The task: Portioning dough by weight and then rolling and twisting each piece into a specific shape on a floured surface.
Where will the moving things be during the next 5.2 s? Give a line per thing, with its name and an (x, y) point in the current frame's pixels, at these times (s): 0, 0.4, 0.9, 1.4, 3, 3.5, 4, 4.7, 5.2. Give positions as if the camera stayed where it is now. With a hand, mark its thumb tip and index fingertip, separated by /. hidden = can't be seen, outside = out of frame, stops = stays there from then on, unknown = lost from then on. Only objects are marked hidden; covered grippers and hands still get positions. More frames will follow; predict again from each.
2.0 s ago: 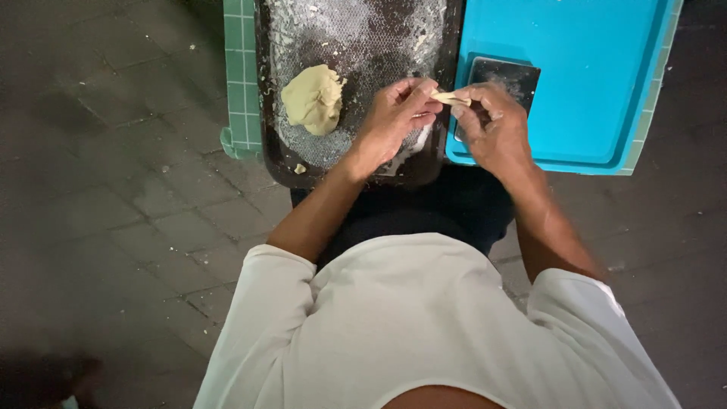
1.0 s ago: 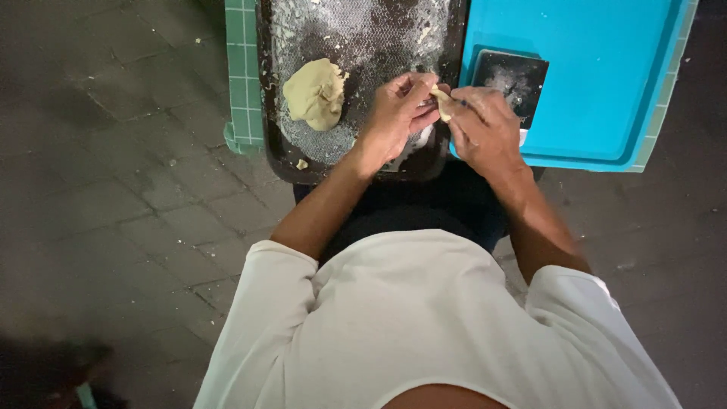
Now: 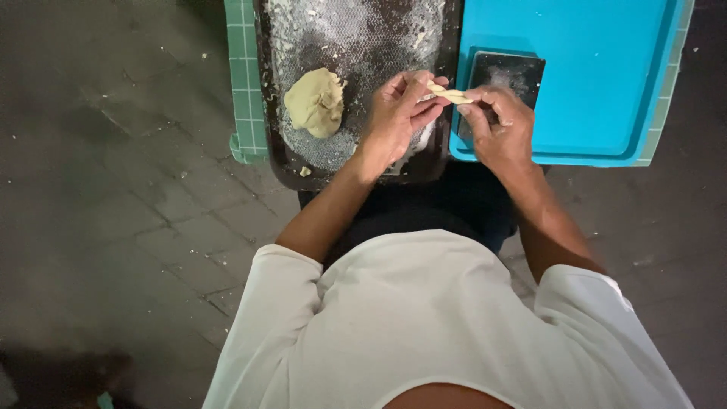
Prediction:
twisted dough strip: (451, 95) (480, 87) (538, 79) (581, 55) outside stops
left hand: (425, 79)/(431, 79) (453, 77)/(462, 74) (507, 70)/(517, 70) (548, 59)/(548, 48) outside outside outside outside outside
right hand: (464, 103)/(467, 96) (509, 84)/(513, 84) (568, 83)/(562, 76) (623, 47)/(612, 48) unknown

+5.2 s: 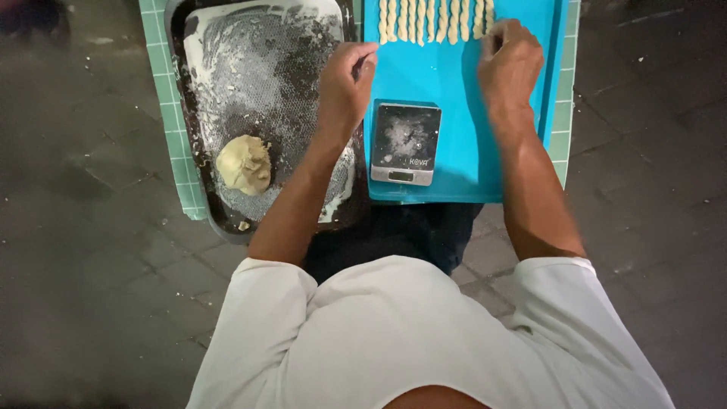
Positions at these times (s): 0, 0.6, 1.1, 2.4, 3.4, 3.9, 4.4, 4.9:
small dough portion: hidden hidden hidden hidden hidden (293, 172) (285, 173) (277, 174)
left hand: (372, 58)/(374, 43) (334, 88)/(341, 78) (354, 121)/(358, 109) (286, 162)/(282, 161) (254, 165)/(239, 139) (301, 177)/(296, 155) (251, 164)/(249, 154) (282, 174)/(278, 150)
right hand: (490, 31)/(492, 37) (503, 59)/(500, 47) (509, 57)/(510, 46) (357, 164)/(357, 163) (260, 163)/(256, 160) (292, 165)/(291, 149) (270, 175)/(272, 173) (278, 165)/(276, 148)

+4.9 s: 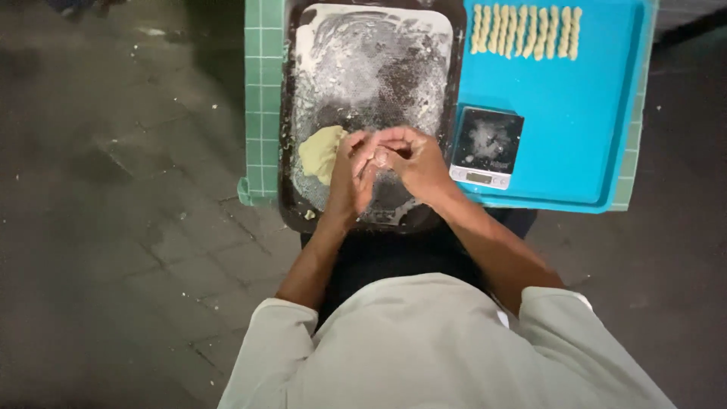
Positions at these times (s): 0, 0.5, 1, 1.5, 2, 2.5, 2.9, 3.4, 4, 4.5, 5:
small dough portion: (374, 160) (375, 150) (381, 143) (392, 147) (379, 152) (391, 136) (385, 146) (395, 131) (392, 152) (415, 149) (482, 142)
left hand: (380, 160)/(379, 137) (372, 148)/(373, 142) (387, 143)/(387, 138) (387, 144)/(389, 130) (378, 144)/(381, 142) (390, 142)/(387, 137) (385, 145)/(390, 148) (396, 140)/(391, 129) (385, 149)/(392, 162) (417, 152)/(415, 148) (385, 131)/(396, 121)
right hand: (377, 151)/(375, 135) (386, 147)/(388, 127) (386, 152)/(385, 140) (396, 138)/(405, 118) (391, 152)/(390, 136) (397, 133)/(398, 126) (388, 153)/(392, 136) (406, 126)/(403, 124) (392, 156)/(399, 133) (421, 155)/(423, 146) (501, 145)/(499, 136)

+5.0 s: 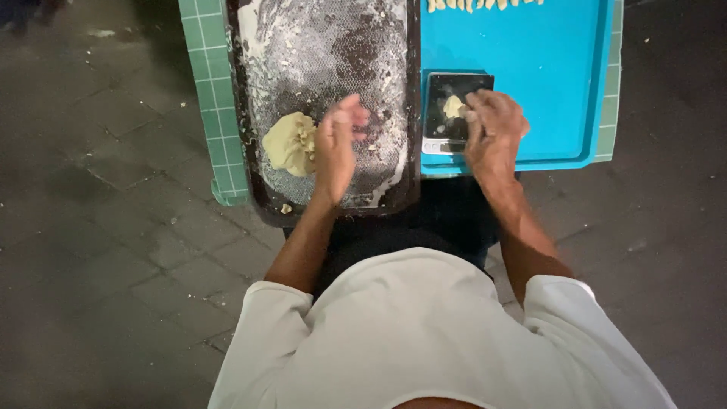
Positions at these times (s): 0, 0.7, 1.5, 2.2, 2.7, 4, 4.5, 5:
small dough portion: (453, 107) (435, 111) (262, 123) (450, 107) (449, 105) (376, 127) (382, 123) (367, 128)
left hand: (345, 110)/(357, 96) (372, 130)/(373, 107) (265, 120)/(260, 105) (348, 117)/(371, 90) (295, 125)/(319, 103) (370, 124)/(362, 108) (371, 125)/(374, 131) (359, 124)/(362, 114)
right hand: (473, 107)/(470, 98) (439, 123)/(445, 119) (312, 133)/(305, 126) (458, 105)/(458, 101) (436, 114)/(451, 97) (374, 137)/(374, 114) (375, 134)/(387, 103) (362, 137)/(362, 124)

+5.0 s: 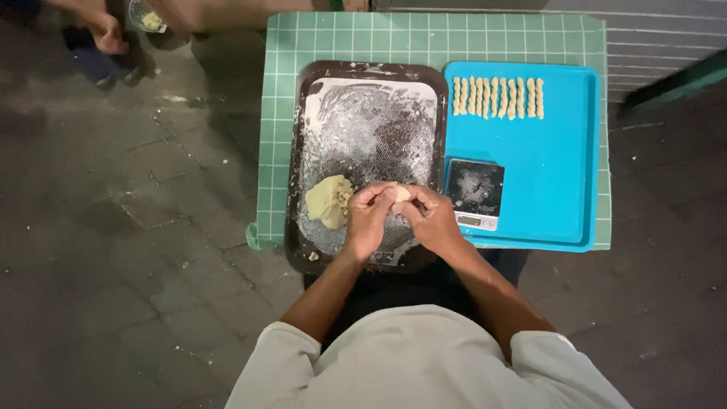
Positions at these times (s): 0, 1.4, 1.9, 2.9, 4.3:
small dough portion: (400, 194) (402, 183) (390, 184) (397, 179) (385, 189)
right hand: (395, 200)/(397, 190) (402, 183)/(405, 175) (395, 184)/(395, 178) (401, 181)/(398, 167) (391, 191)/(395, 179)

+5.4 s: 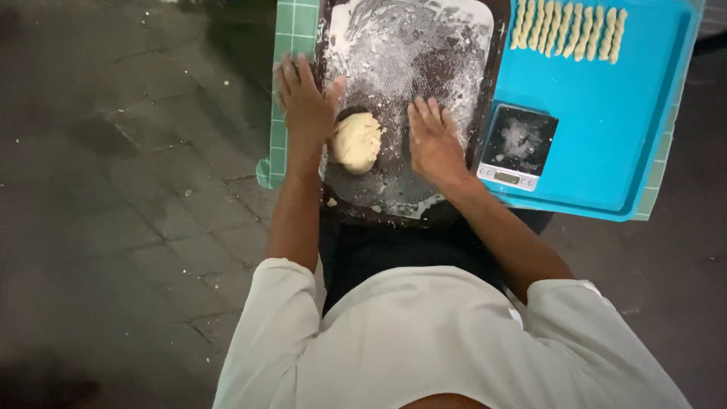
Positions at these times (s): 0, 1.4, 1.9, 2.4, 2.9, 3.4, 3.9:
left hand: (337, 80)/(297, 53) (325, 79)/(308, 57) (326, 78)/(308, 56) (326, 74)/(310, 52) (327, 73)/(309, 50) (328, 76)/(312, 59) (326, 76)/(310, 57)
right hand: (410, 133)/(411, 105) (390, 134)/(409, 95) (378, 96)/(398, 47) (380, 41)/outside (387, 23)/outside (385, 68)/(399, 29) (384, 111)/(399, 70)

